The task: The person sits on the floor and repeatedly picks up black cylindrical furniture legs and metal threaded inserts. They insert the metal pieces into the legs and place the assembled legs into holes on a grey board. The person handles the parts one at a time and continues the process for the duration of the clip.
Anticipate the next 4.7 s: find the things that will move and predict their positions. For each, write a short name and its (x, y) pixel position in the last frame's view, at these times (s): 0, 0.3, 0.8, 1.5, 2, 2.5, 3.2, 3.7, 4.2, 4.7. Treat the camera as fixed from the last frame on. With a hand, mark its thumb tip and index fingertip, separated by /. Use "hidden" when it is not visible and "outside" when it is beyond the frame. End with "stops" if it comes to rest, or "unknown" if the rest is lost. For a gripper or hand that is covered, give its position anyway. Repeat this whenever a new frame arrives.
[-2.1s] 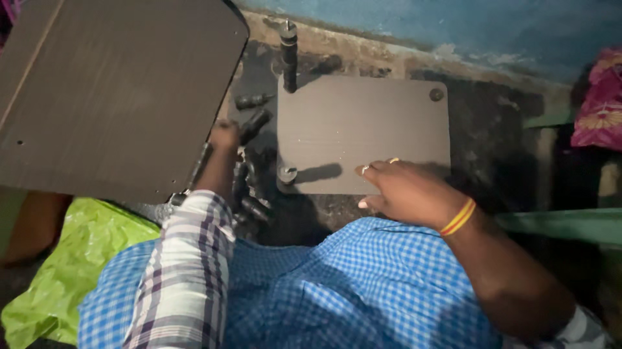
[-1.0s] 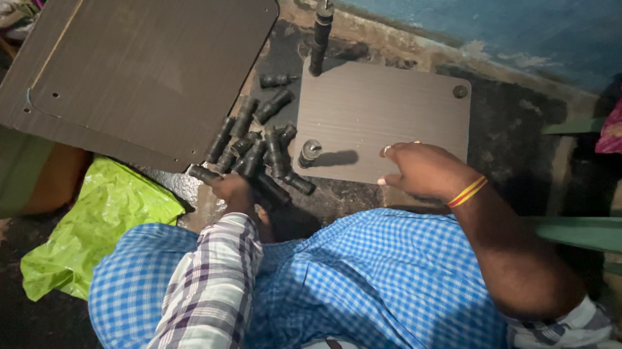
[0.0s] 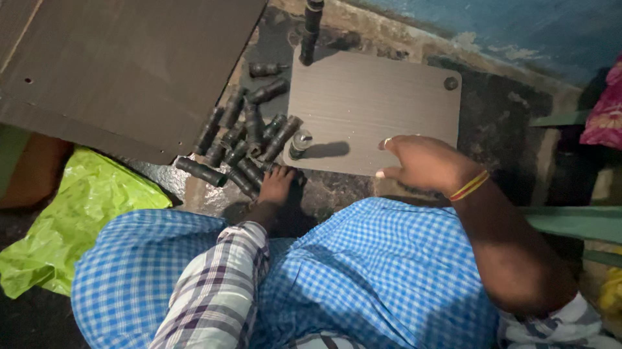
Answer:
black cylindrical furniture leg: (294, 176) (295, 175) (369, 206) (539, 242) (504, 243) (486, 255) (456, 174) (503, 178) (480, 177) (482, 159)
left hand: (287, 181)/(292, 170) (290, 177)/(292, 170) (338, 193)/(343, 171) (413, 146)/(390, 134) (425, 178)/(420, 150) (410, 161)/(400, 135) (358, 171)/(350, 135) (344, 203)/(337, 177) (321, 202)/(308, 181) (255, 153)/(250, 138)
right hand: (383, 171)/(386, 146) (386, 173)/(388, 147) (456, 153)/(456, 137) (482, 145)/(471, 128) (505, 145)/(493, 132) (505, 146)/(473, 144) (476, 140)/(478, 123) (520, 153)/(527, 140) (493, 154)/(504, 144) (478, 134)/(486, 121)

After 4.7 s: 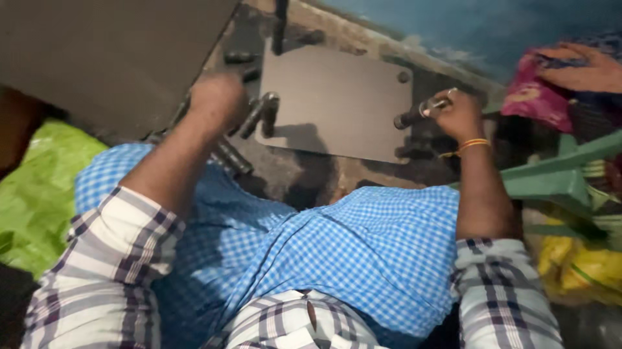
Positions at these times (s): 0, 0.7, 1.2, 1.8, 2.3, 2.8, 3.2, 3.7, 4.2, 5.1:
black cylindrical furniture leg: (420, 112) (327, 90) (316, 80) (343, 77) (336, 83) (339, 85) (336, 87) (338, 89) (345, 94) (344, 93)
black cylindrical furniture leg: (187, 140) (187, 140) (187, 140) (168, 133) (176, 136) (204, 120) (214, 140) (215, 144) hidden hidden
black cylindrical furniture leg: (249, 72) (249, 72) (249, 72) (249, 72) (249, 72) (249, 72) (249, 72) (245, 70) (250, 74) (234, 69)
black cylindrical furniture leg: (233, 99) (233, 99) (233, 99) (233, 99) (233, 99) (233, 99) (235, 93) (229, 88) (228, 80) (213, 80)
left hand: (236, 109)/(232, 98) (189, 110)/(187, 106) (193, 120)/(184, 111) (202, 148)/(180, 136) (207, 146)/(189, 139) (230, 148)/(218, 131) (249, 163)/(243, 142) (258, 153)/(251, 128) (246, 134)/(236, 125) (256, 148)/(251, 133)
right hand: (426, 109)/(433, 99) (336, 98)/(339, 72) (333, 90)/(337, 66) (357, 83)/(365, 61) (352, 86)/(356, 64) (354, 86)/(358, 65) (352, 86)/(354, 66) (354, 90)/(356, 69) (360, 95)/(362, 76) (358, 94)/(360, 74)

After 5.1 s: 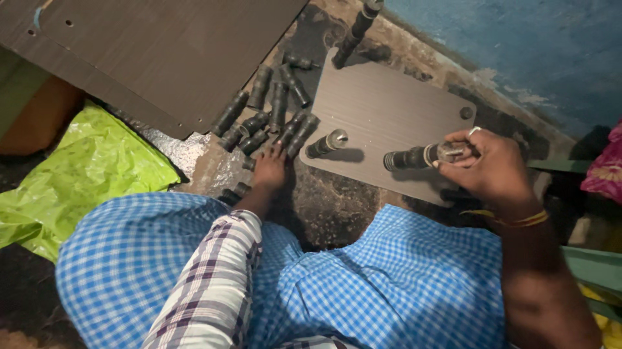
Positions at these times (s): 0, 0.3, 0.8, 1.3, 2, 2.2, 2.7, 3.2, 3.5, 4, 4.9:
black cylindrical furniture leg: (420, 157) (417, 152) (412, 152) (409, 161) (419, 172) (421, 174) (400, 169) (362, 157) (351, 145) (331, 95) (377, 147)
black cylindrical furniture leg: (301, 136) (291, 141) hidden hidden hidden hidden hidden (283, 149) stops
lime green plastic bag: (78, 173) (78, 173) (78, 173) (78, 173) (78, 173) (59, 180) (28, 182) stops
left hand: (286, 166)/(283, 148) (282, 170)/(274, 148) (304, 145)/(302, 124) (121, 86)/(102, 61) (111, 241)/(70, 263) (48, 211)/(44, 205) (58, 161)/(57, 145) (223, 168)/(212, 163) (191, 186)/(186, 180) (201, 180)/(197, 174) (230, 142)/(227, 136)
right hand: (438, 164)/(444, 139) (438, 158)/(446, 136) (436, 158)/(448, 135) (424, 160)/(440, 144) (425, 170)/(443, 155) (428, 173)/(447, 159) (411, 174)/(425, 156) (375, 165)/(383, 143) (369, 147)/(374, 124) (381, 110)/(366, 115) (394, 144)/(403, 127)

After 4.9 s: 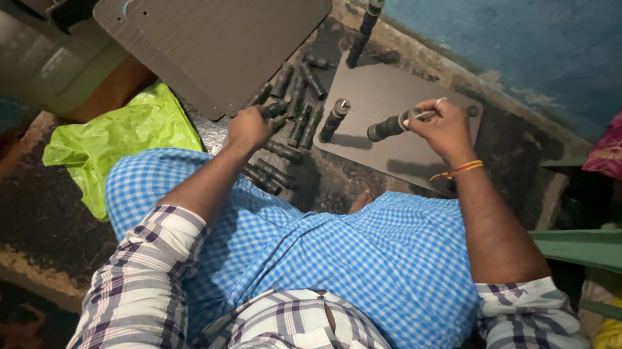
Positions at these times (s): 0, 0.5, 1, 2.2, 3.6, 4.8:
black cylindrical furniture leg: (394, 126) (397, 130) (349, 149) (257, 125) hidden hidden
left hand: (269, 119)/(266, 116) (268, 114)/(265, 111) (324, 172)/(328, 137) (248, 143)/(241, 138) (285, 140)/(272, 135) (288, 96)/(288, 103)
right hand: (408, 123)/(417, 109) (407, 128)/(415, 114) (365, 155)/(361, 135) (368, 169)/(369, 145) (503, 156)/(504, 156) (467, 151)/(481, 147)

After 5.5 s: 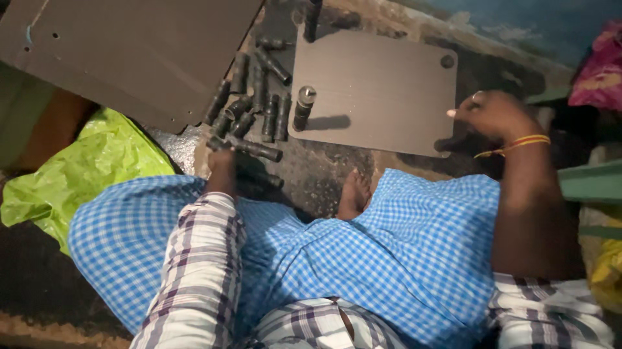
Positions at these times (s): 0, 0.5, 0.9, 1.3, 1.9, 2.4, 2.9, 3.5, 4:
left hand: (234, 146)/(223, 147) (243, 148)/(236, 149) (227, 155)/(214, 158) (255, 160)/(229, 177) (254, 163)/(237, 163) (244, 146)/(228, 146) (232, 113)/(220, 108) (228, 108)/(213, 111) (250, 113)/(227, 89)
right hand: (453, 117)/(464, 114) (440, 110)/(451, 101) (432, 105)/(443, 98) (424, 106)/(435, 97) (424, 107)/(433, 99) (414, 106)/(426, 92) (413, 108)/(424, 94) (412, 109)/(419, 98) (410, 108)/(419, 95)

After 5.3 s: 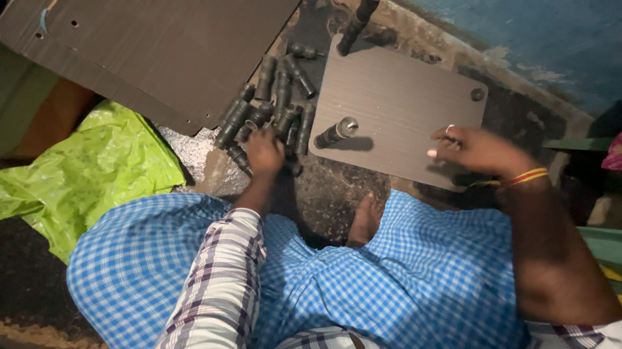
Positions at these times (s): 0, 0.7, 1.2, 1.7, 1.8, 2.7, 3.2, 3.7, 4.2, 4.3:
black cylindrical furniture leg: (233, 124) (257, 120) (245, 118) (230, 115) (238, 115) stops
black cylindrical furniture leg: hidden hidden hidden (256, 168) (256, 168) (251, 157) (244, 153) (345, 79) (406, 204) (409, 208)
left hand: (280, 142)/(272, 125) (262, 143)/(246, 121) (249, 143)/(234, 131) (231, 141)/(212, 134) (223, 145)/(205, 143) (260, 156)/(246, 160) (230, 140)/(246, 141) (333, 82)/(335, 89) (381, 152)/(389, 185) (382, 150)/(397, 187)
right hand: (435, 154)/(437, 140) (426, 151)/(430, 137) (428, 154)/(432, 140) (426, 153)/(429, 139) (426, 152)/(430, 138) (432, 155)/(437, 139) (436, 160)/(441, 143) (441, 161)/(446, 142) (456, 164)/(442, 135) (450, 181)/(441, 147)

